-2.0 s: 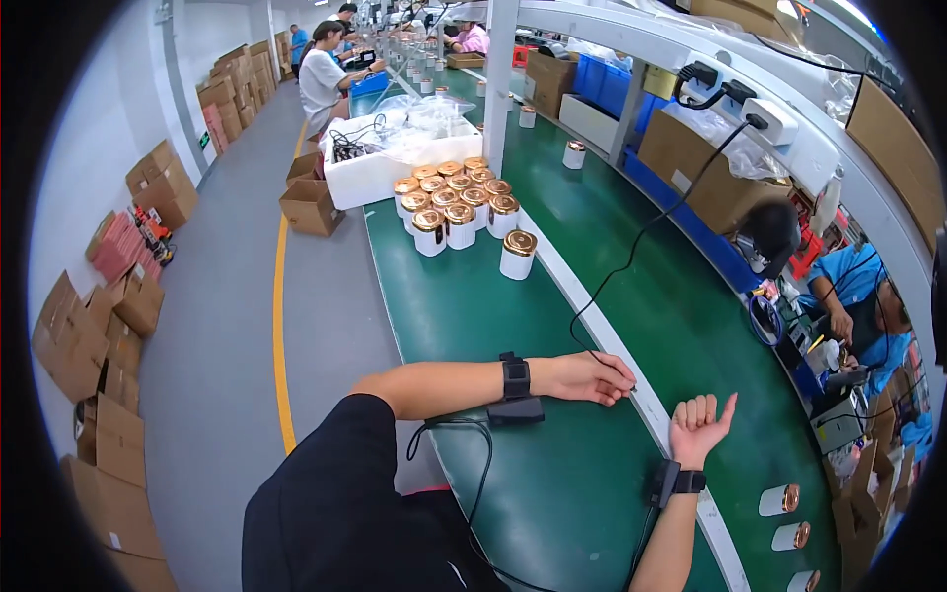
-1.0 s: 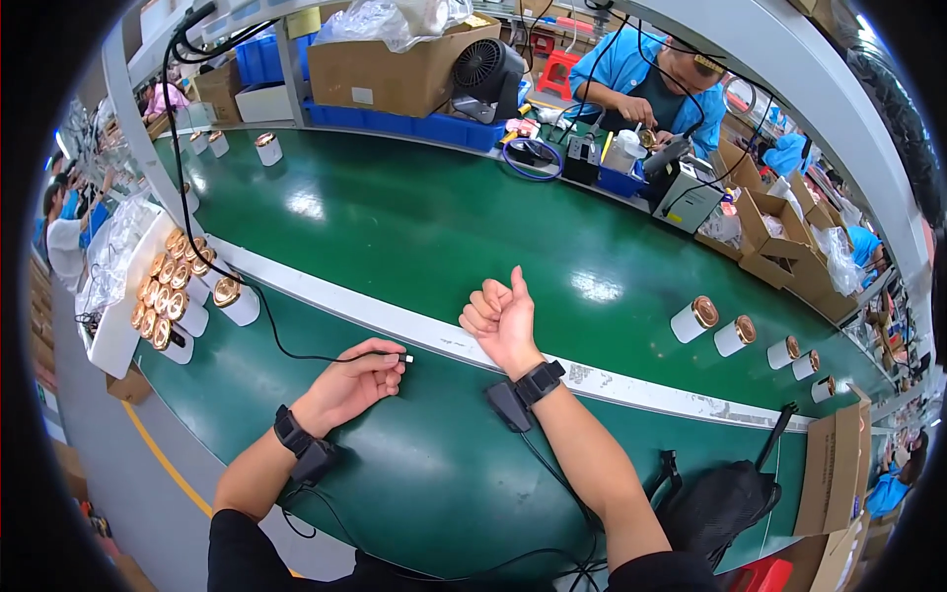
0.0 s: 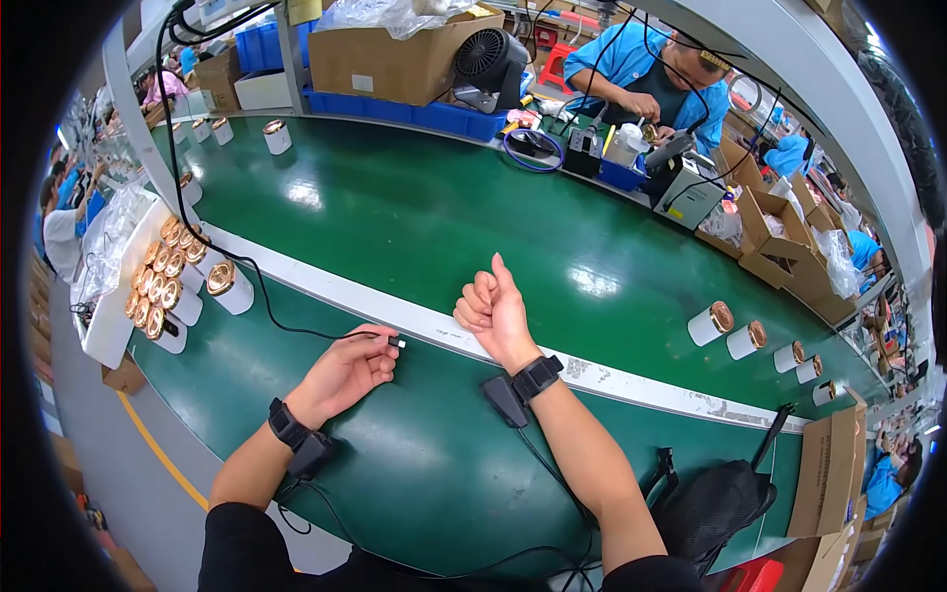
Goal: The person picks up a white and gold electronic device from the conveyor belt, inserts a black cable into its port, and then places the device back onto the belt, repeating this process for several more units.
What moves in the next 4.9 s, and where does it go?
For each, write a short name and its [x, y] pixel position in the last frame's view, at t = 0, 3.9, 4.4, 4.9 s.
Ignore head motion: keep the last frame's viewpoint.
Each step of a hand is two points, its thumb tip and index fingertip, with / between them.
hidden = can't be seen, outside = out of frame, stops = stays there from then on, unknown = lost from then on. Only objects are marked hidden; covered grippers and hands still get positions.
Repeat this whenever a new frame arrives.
left hand: [381, 341]/[392, 334] [375, 360]/[394, 344] [379, 356]/[396, 343] [381, 344]/[394, 343]

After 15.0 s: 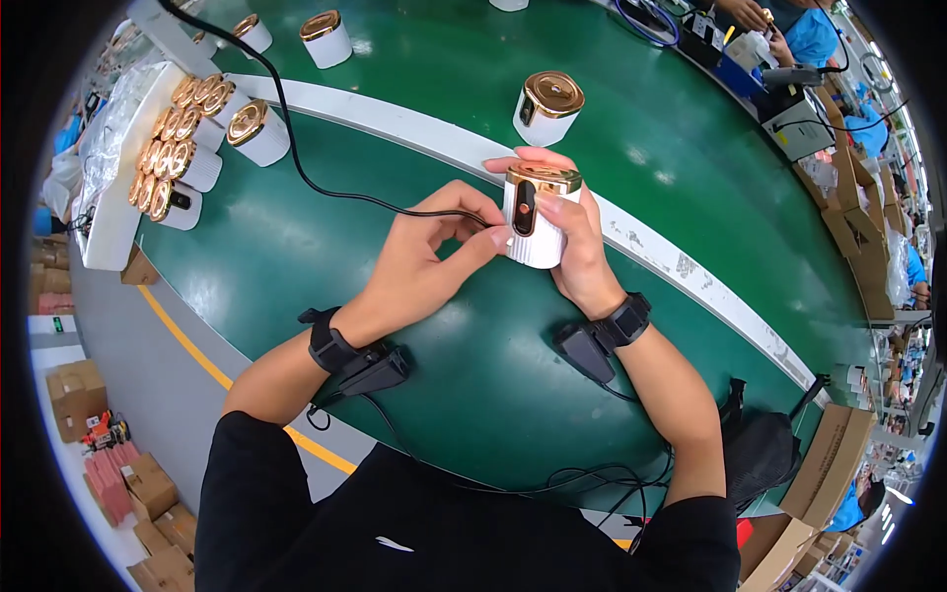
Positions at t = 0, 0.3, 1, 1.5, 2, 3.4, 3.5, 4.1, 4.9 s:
black cable: [302, 175] [299, 210] [302, 268] [312, 255] [300, 255] [273, 292] [274, 291] [313, 273] [316, 228]
white and gold device: [539, 215] [564, 217] [576, 210] [572, 217] [550, 252] [741, 284] stops
white and gold device: [547, 108] [547, 108] [547, 108] [547, 108] [547, 108] [557, 241] [551, 244] [527, 266] [585, 299]
left hand: [499, 235]/[499, 222] [514, 240]/[511, 216] [511, 243]/[514, 228] [516, 249]/[518, 233] [513, 263]/[504, 248] [498, 285]/[504, 262] [499, 285]/[505, 263] [502, 286]/[504, 280] [454, 312]/[454, 310]
right hand: [546, 193]/[522, 151] [563, 194]/[539, 155] [544, 199]/[553, 151] [534, 208]/[555, 158] [527, 215]/[538, 172] [565, 203]/[534, 182] [560, 208]/[534, 183] [515, 240]/[525, 189] [641, 170]/[692, 157]

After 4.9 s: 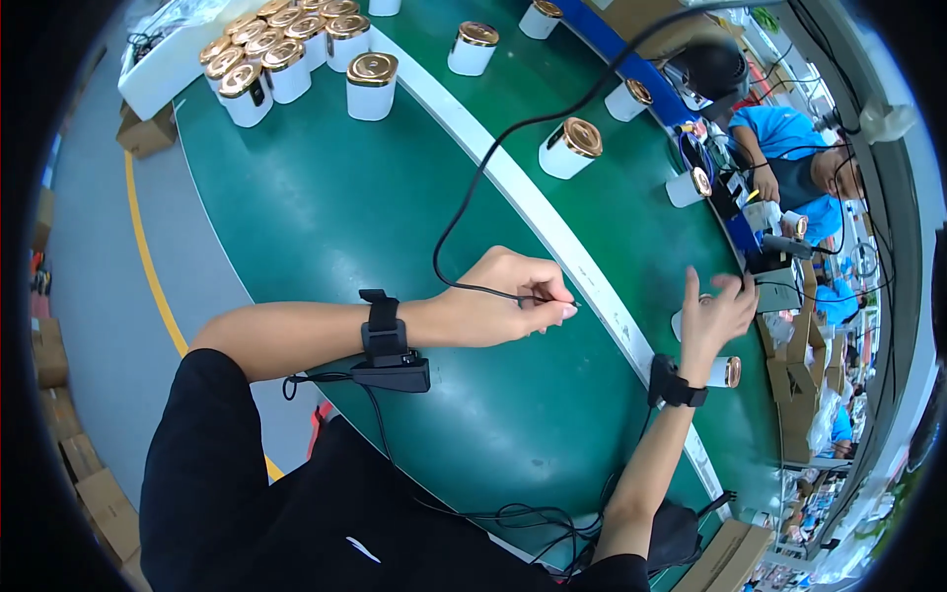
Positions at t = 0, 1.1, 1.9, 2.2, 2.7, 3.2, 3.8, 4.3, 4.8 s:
black cable: [471, 189] [432, 193] [452, 203] [470, 205] [480, 200] [478, 190] [453, 186] [421, 224] [452, 230]
white and gold device: [685, 321] [685, 321] [685, 321] [685, 321] [718, 364] [750, 352] stops
white and gold device: [570, 148] [605, 256] [683, 256] [685, 289] [699, 293] stops
white and gold device: [688, 186] [688, 186] [688, 186] [688, 186] [688, 186] [688, 186] [765, 255] [623, 291] [636, 290]
left hand: [569, 313]/[566, 312] [577, 271]/[574, 264] [583, 293]/[573, 295] [585, 300]/[580, 301] [588, 299]/[582, 300] [585, 280]/[578, 280] [585, 275]/[577, 275] [591, 296]/[592, 287] [587, 302]/[592, 297]
right hand: [687, 267]/[724, 270] [608, 249]/[602, 220] [662, 245]/[677, 231] [691, 284]/[721, 259] [698, 384]/[706, 343] [731, 287]/[757, 266] [787, 260]/[766, 238] [657, 269]/[607, 245] [649, 269]/[613, 247]

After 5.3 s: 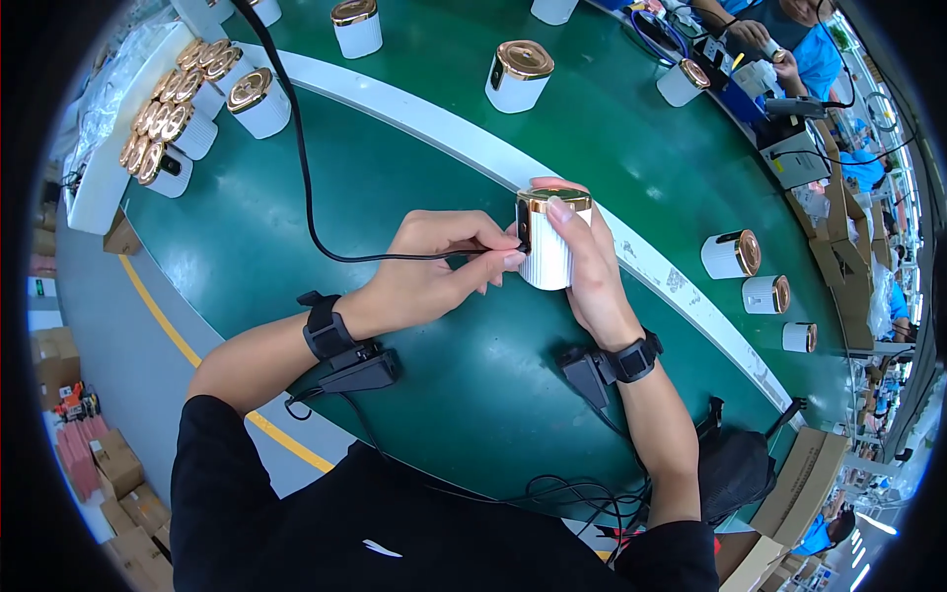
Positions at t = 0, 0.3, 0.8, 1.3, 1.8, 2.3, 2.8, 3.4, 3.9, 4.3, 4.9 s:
black cable: [309, 210] [309, 194] [381, 146] [306, 188] [268, 268] [303, 235] [319, 211] [319, 210] [287, 241] [305, 239] [302, 237]
white and gold device: [552, 237] [670, 201] [747, 315] stops
white and gold device: [682, 81] [682, 81] [678, 84] [607, 120] [436, 296] [424, 265] [692, 226] [712, 280] stops
white and gold device: [519, 77] [519, 77] [519, 77] [519, 77] [519, 77] [519, 77] [519, 77] [628, 181] [543, 237] [536, 233] [667, 196]
left hand: [508, 263]/[513, 259] [496, 262]/[495, 264] [479, 258]/[476, 262] [446, 267]/[452, 264] [467, 298]/[465, 286] [469, 281]/[474, 271] [481, 279]/[490, 274] [491, 283]/[490, 279] [498, 281]/[503, 261] [493, 269]/[494, 262] [486, 296]/[481, 295]
right hand: [555, 202]/[537, 182] [666, 176]/[685, 171] [657, 61]/[699, 83] [669, 108]/[637, 100] [527, 245]/[550, 174] [492, 236]/[526, 186] [693, 188]/[717, 186] [627, 175]/[622, 160] [547, 215]/[534, 188] [519, 230]/[528, 191] [648, 186]/[686, 172]

